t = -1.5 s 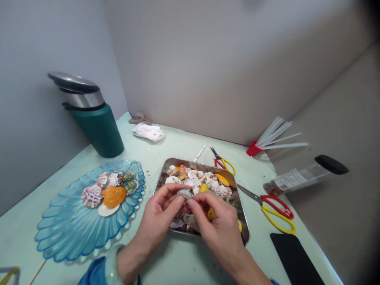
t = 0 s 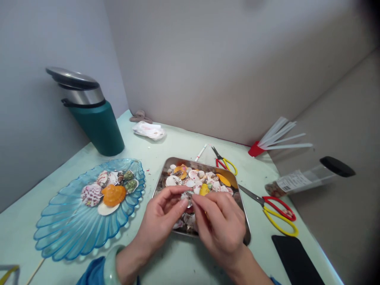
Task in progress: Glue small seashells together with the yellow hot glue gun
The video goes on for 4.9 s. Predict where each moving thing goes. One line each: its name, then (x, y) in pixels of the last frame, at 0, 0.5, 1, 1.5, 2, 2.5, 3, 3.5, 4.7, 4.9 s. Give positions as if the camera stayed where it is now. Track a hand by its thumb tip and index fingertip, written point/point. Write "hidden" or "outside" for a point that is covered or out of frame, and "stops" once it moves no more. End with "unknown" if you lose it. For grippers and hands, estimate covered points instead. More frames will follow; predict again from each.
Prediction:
right hand: (198, 202)/(194, 197) (198, 202)/(194, 201) (199, 202)/(194, 200) (203, 200)/(199, 190) (190, 204)/(187, 189) (189, 205)/(185, 190) (190, 204)/(188, 189) stops

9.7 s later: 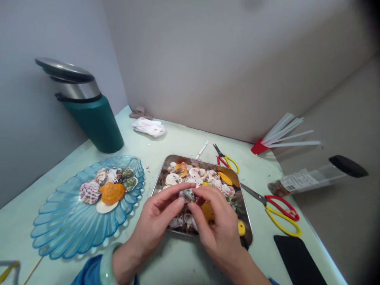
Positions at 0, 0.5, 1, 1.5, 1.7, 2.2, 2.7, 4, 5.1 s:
right hand: (195, 205)/(192, 194) (199, 203)/(200, 197) (199, 205)/(196, 202) (200, 205)/(197, 204) (202, 205)/(195, 201) (202, 206)/(192, 198) (201, 202)/(199, 195) (195, 206)/(194, 201) (195, 205)/(194, 199)

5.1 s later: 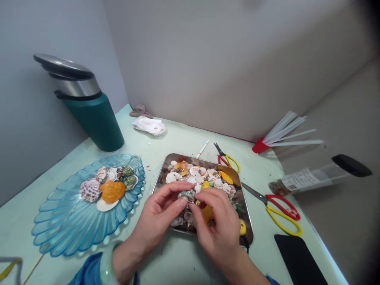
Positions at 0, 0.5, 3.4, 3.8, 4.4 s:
small green-and-white seashell piece: (188, 196) (186, 196) (185, 200) (184, 194) (186, 187)
left hand: (186, 198)/(190, 188) (186, 197)/(190, 188) (191, 202)/(191, 192) (189, 193)/(190, 185) (192, 186)/(190, 181)

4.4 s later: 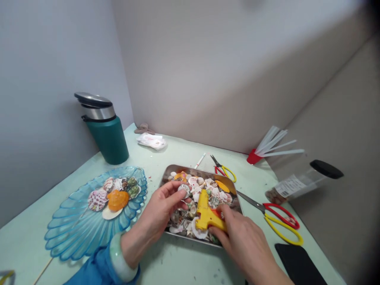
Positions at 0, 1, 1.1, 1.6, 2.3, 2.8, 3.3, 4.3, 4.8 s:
yellow hot glue gun: (209, 216) (225, 213) (225, 214) (227, 209) stops
right hand: (217, 225)/(218, 219) (214, 231)/(211, 226) (214, 231)/(211, 226) (218, 225)/(208, 219) (219, 222)/(208, 218) (219, 221)/(208, 218) (220, 221)/(209, 220) stops

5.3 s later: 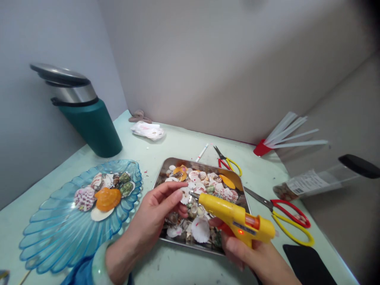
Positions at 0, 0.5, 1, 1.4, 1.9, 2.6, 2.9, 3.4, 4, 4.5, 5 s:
yellow hot glue gun: (236, 218) (235, 219) (236, 219) (236, 218) (237, 218) (237, 217) (237, 217) (238, 218) (213, 220) (207, 222) (207, 222)
small green-and-white seashell piece: (185, 195) (184, 194) (183, 193) (184, 193) (184, 193) (184, 194) (185, 194) (185, 194) (180, 191) (182, 202) (184, 201)
left hand: (184, 191)/(187, 185) (183, 191)/(186, 184) (182, 190)/(185, 184) (183, 191)/(185, 185) (183, 190)/(186, 186) (183, 191)/(185, 185) (183, 189)/(186, 184) (183, 189)/(185, 184) (178, 188)/(179, 184) (179, 194)/(180, 193) (182, 196)/(181, 195)
right hand: (225, 235)/(211, 228) (224, 238)/(212, 229) (224, 238)/(212, 229) (224, 237)/(210, 226) (224, 237)/(210, 225) (224, 235)/(210, 225) (221, 237)/(211, 225) (223, 236)/(212, 224) (220, 232)/(215, 212) (193, 216)/(190, 199) (189, 213)/(183, 195)

